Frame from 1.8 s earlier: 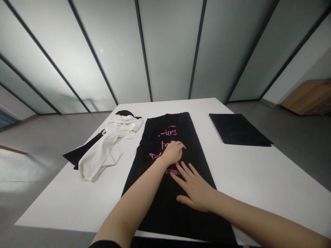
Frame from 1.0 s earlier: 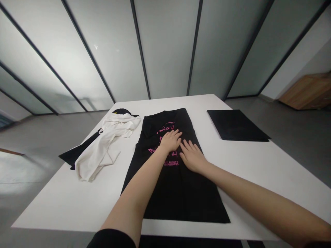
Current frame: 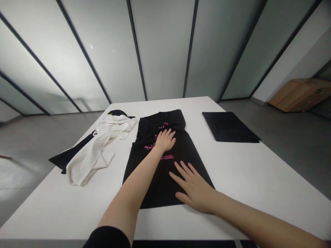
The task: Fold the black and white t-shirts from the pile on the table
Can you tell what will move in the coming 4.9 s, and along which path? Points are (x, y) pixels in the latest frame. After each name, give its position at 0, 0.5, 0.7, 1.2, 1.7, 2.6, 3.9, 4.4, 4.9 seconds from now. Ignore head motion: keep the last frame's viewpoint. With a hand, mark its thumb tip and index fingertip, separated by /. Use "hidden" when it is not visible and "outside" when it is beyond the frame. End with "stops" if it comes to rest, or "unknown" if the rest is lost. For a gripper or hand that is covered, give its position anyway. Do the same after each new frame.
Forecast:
black t-shirt with pink lettering: (167, 157) (168, 158) (167, 157) (171, 164) (172, 165) (173, 164) (169, 153) stops
left hand: (174, 139)/(175, 132) (163, 161)/(165, 151) (139, 153)/(142, 152) (138, 161)/(134, 152) (140, 160)/(134, 164) (141, 136)/(142, 133) (139, 136)/(138, 129) (149, 134)/(146, 128) (146, 133)/(147, 126)
right hand: (176, 195)/(168, 174) (193, 158)/(191, 150) (197, 156)/(191, 148) (206, 168)/(201, 164) (203, 160)/(199, 153) (188, 134)/(185, 131) (168, 153)/(167, 144) (169, 157)/(166, 149) (169, 157)/(166, 149)

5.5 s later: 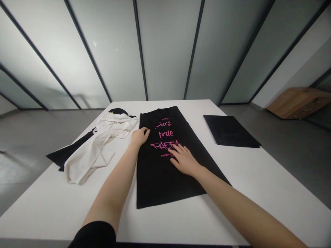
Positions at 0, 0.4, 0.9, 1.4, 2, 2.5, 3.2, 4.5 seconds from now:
black t-shirt with pink lettering: (171, 155) (171, 154) (172, 154) (173, 156) (175, 160) (186, 156) (185, 154) (184, 150)
left hand: (148, 131)/(147, 131) (139, 130)/(139, 129) (140, 129)/(137, 131) (137, 133)/(135, 130) (140, 128)/(141, 129) (158, 128)/(160, 121) (171, 134)/(172, 135) (174, 132)/(169, 126)
right hand: (171, 159)/(168, 150) (158, 179)/(150, 173) (142, 200)/(133, 197) (147, 216)/(149, 216) (159, 211)/(161, 219) (209, 193)/(197, 181) (209, 187)/(202, 185) (169, 176)/(167, 160)

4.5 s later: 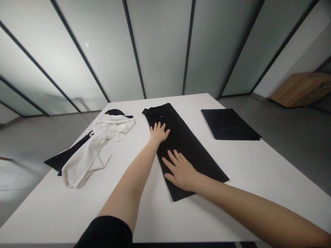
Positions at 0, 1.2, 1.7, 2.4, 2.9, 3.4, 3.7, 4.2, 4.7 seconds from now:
left hand: (169, 129)/(164, 124) (168, 134)/(170, 131) (149, 124)/(155, 122) (161, 130)/(164, 130) (163, 131)/(164, 130) (163, 131)/(165, 132) (170, 137)/(171, 138) (188, 192)/(181, 181) (168, 195)/(168, 193)
right hand: (165, 175)/(162, 159) (189, 165)/(185, 162) (156, 150)/(154, 142) (169, 196)/(157, 182) (179, 210)/(164, 192) (194, 197)/(188, 194) (197, 196)/(189, 186) (203, 194)/(192, 185) (190, 192)/(182, 190)

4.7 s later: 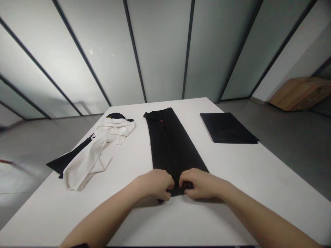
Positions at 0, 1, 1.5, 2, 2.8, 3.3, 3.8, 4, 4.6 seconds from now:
black t-shirt with pink lettering: (172, 149) (171, 177) (172, 181) (174, 189) (176, 187) (176, 186) (177, 185) stops
left hand: (167, 197)/(167, 195) (171, 164)/(168, 150) (175, 178)/(172, 160) (185, 225)/(181, 191) (165, 147)/(166, 145) (164, 146)/(166, 144) (166, 148)/(165, 141) (165, 147)/(165, 141) (156, 144)/(155, 143)
right hand: (189, 194)/(181, 192) (185, 162)/(182, 156) (186, 176)/(182, 167) (199, 218)/(196, 215) (171, 150)/(170, 145) (155, 131)/(158, 130) (161, 126)/(162, 128) (157, 124)/(157, 124) (156, 140)/(155, 134)

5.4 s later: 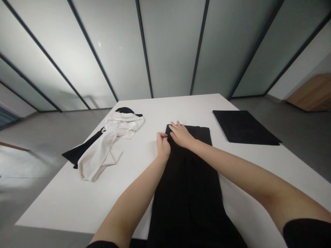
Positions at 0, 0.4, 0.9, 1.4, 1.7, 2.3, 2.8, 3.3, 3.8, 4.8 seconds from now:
black t-shirt with pink lettering: (188, 184) (189, 185) (189, 184) (189, 185) (187, 185) (188, 186) (183, 179) (179, 172) (181, 174) (177, 154)
left hand: (165, 139)/(165, 138) (165, 141)/(164, 139) (169, 141)/(168, 139) (171, 144)/(174, 140) (182, 148)/(181, 139) (167, 141)/(165, 137) (159, 135)/(162, 132) (160, 125)/(160, 125) (176, 158)/(173, 147) (172, 137)/(169, 129)
right hand: (170, 135)/(167, 128) (169, 150)/(169, 140) (167, 136)/(169, 127) (182, 136)/(179, 130) (186, 152)/(187, 142) (208, 145)/(208, 138) (194, 131)/(191, 128) (188, 123)/(185, 121) (181, 157)/(179, 146) (175, 137)/(173, 130)

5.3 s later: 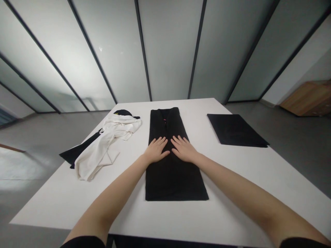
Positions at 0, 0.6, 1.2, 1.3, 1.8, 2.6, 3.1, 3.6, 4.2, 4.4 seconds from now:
black t-shirt with pink lettering: (171, 152) (171, 150) (171, 151) (171, 150) (171, 151) (171, 151) (171, 151) (171, 151) (171, 150) (171, 167)
left hand: (169, 152)/(168, 141) (176, 208)/(171, 188) (171, 192)/(172, 193) (172, 194)/(172, 194) (175, 196)/(173, 196) (168, 203)/(165, 195) (165, 202)/(164, 194) (167, 191)/(167, 190) (166, 190)/(169, 193) (166, 225)/(168, 224)
right hand: (172, 150)/(170, 140) (179, 205)/(177, 184) (184, 186)/(186, 187) (185, 185)/(188, 186) (183, 193)/(182, 194) (183, 186)/(178, 186) (182, 177)/(177, 180) (180, 177)/(173, 171) (184, 193)/(174, 189) (192, 227)/(181, 221)

